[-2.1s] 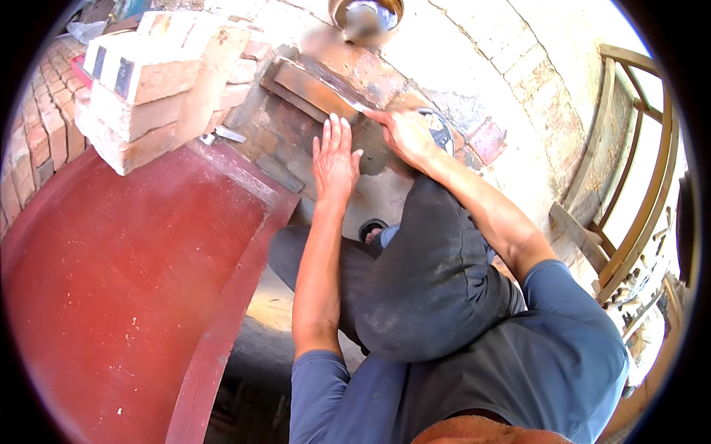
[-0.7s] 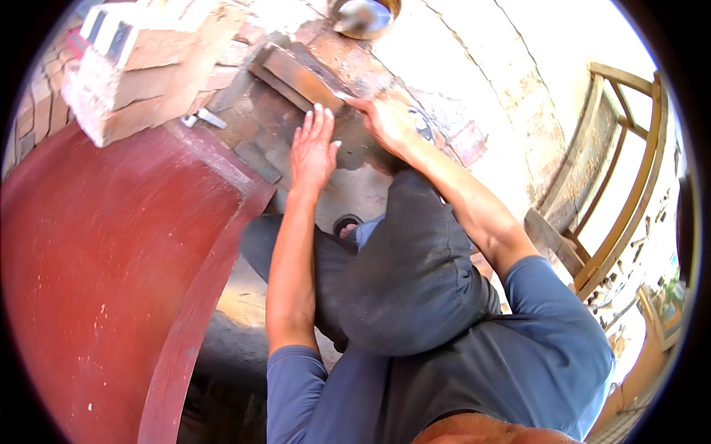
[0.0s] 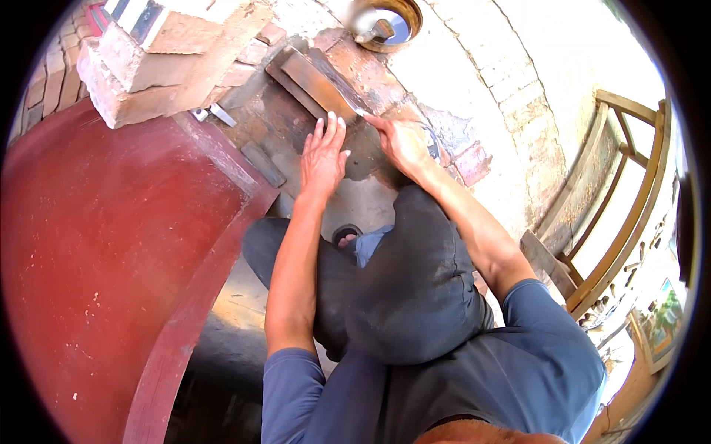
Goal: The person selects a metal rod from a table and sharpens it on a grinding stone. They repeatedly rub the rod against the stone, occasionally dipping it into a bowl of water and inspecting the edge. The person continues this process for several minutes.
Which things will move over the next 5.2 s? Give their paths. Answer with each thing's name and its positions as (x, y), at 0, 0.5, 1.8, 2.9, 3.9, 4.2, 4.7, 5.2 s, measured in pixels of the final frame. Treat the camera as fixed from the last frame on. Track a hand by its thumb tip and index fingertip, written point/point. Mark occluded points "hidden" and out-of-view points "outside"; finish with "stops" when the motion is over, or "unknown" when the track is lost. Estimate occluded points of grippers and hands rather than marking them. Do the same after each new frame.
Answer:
small flat metal rod: (361, 113) (350, 102) (353, 101) (359, 109) stops

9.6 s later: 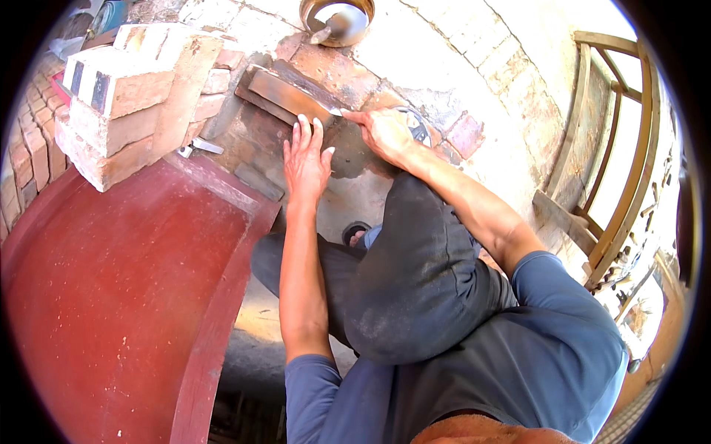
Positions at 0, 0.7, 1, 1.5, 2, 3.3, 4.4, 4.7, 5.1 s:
right hand: (368, 126)/(349, 116) (361, 121)/(343, 110) (358, 114)/(340, 104) (363, 123)/(347, 113) (358, 120)/(343, 112) (360, 123)/(344, 113) (354, 117)/(338, 109) (352, 115)/(338, 106) (355, 120)/(343, 111)

